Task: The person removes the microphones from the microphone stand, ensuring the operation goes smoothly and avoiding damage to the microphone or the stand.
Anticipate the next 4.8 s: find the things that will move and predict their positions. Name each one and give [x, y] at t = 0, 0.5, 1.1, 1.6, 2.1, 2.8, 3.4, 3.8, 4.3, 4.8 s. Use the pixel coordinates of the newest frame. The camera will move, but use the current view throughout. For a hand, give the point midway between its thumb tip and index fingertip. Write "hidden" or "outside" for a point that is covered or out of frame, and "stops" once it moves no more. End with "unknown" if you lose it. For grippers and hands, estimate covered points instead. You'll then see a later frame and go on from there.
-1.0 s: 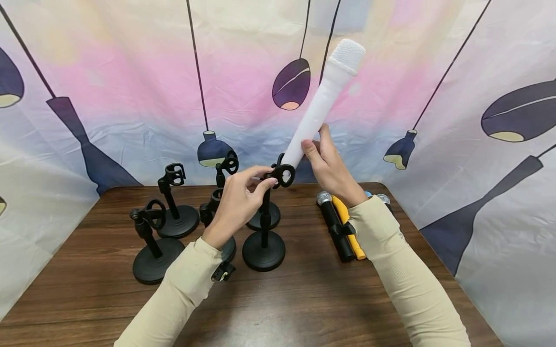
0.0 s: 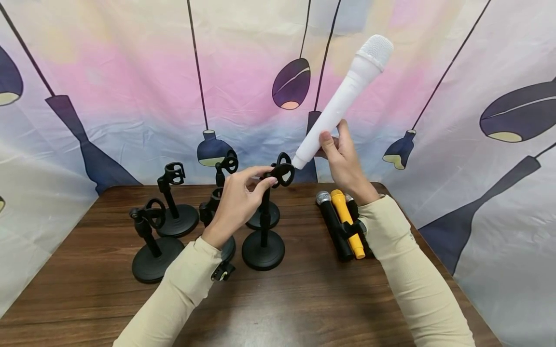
white microphone: [341, 101] [342, 122] [328, 162] [318, 189] [315, 205] [315, 219] stops
left hand: [269, 174] [267, 174] [262, 194] [262, 210] [261, 218] [260, 220] [261, 221] [261, 221] [260, 223] [262, 227]
right hand: [315, 125] [320, 143] [313, 177] [309, 203] [307, 219] [309, 232] [311, 236] [311, 236] [313, 234] [300, 215]

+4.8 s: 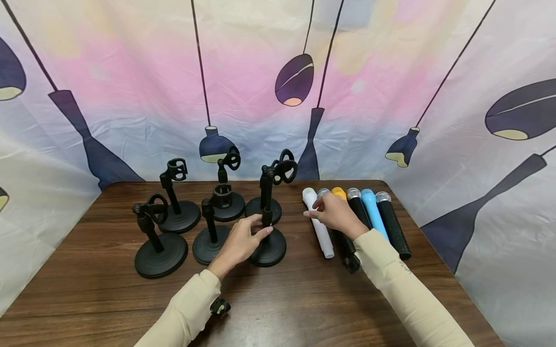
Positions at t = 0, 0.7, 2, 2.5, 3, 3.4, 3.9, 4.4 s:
right hand: [302, 212] [261, 214] [254, 215] stops

